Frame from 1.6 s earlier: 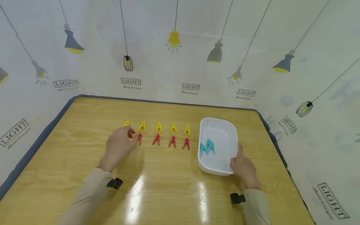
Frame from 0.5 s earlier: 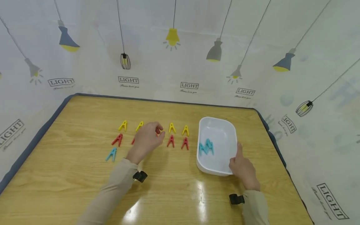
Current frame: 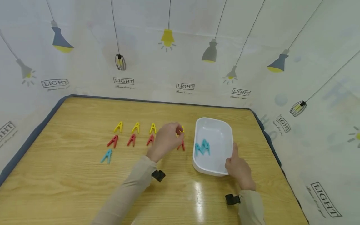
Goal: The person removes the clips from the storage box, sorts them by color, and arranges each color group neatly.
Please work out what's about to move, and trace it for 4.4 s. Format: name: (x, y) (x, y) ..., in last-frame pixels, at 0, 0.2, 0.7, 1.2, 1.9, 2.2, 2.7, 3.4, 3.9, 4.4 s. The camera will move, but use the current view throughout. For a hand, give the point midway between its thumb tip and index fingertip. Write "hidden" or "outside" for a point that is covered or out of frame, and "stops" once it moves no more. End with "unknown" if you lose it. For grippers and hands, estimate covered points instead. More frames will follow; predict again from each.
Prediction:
blue plastic clip: (204, 145) (204, 145) (204, 145) (204, 145) (204, 145) (204, 145) (205, 149) (216, 139) (220, 135) (220, 131)
left hand: (184, 132) (192, 131) (211, 132) (211, 132) (208, 142) (207, 144) (205, 141) (212, 137) (216, 133) (216, 130)

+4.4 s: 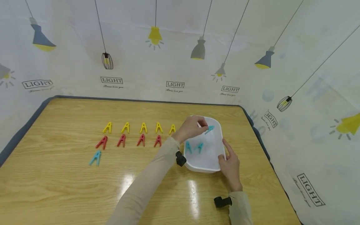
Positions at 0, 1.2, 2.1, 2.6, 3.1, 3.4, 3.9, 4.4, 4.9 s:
blue plastic clip: (210, 129) (183, 124) (158, 127) (148, 132) (132, 140) (121, 147) (114, 153) stops
left hand: (206, 128) (180, 124) (157, 127) (147, 131) (132, 139) (122, 145) (115, 152) (115, 151) (131, 139)

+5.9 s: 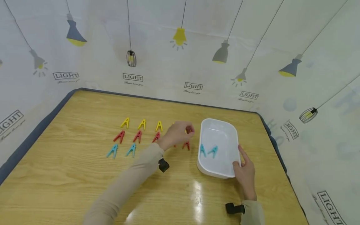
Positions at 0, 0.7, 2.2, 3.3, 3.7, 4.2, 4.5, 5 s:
blue plastic clip: (213, 151) (213, 151) (215, 152) (231, 130) (233, 124) (218, 118) (208, 118) (192, 116)
left hand: (193, 133) (221, 136) (213, 146) (228, 128) (230, 122) (216, 118) (207, 117) (192, 116)

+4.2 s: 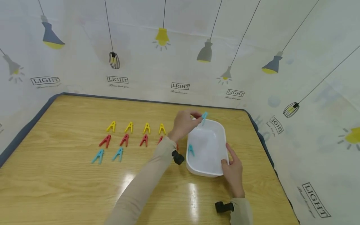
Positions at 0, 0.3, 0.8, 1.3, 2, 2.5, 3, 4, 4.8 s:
blue plastic clip: (204, 117) (194, 117) (178, 116) (167, 119) (145, 138) (141, 150) (141, 152) hidden (141, 154)
left hand: (202, 118) (194, 117) (178, 116) (167, 120) (147, 139) (141, 149) (140, 151) (162, 140) (191, 141)

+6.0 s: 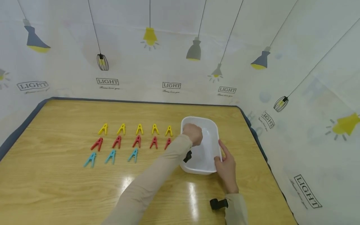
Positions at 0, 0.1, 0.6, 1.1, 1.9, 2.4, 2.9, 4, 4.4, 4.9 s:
blue plastic clip: hidden hidden hidden (195, 148) (208, 137) (216, 131) (219, 128) (182, 118) (162, 122) (151, 142)
left hand: (195, 139) (192, 141) (190, 143) (199, 139) (204, 135) (213, 130) (215, 127) (179, 118) (161, 124) (150, 142)

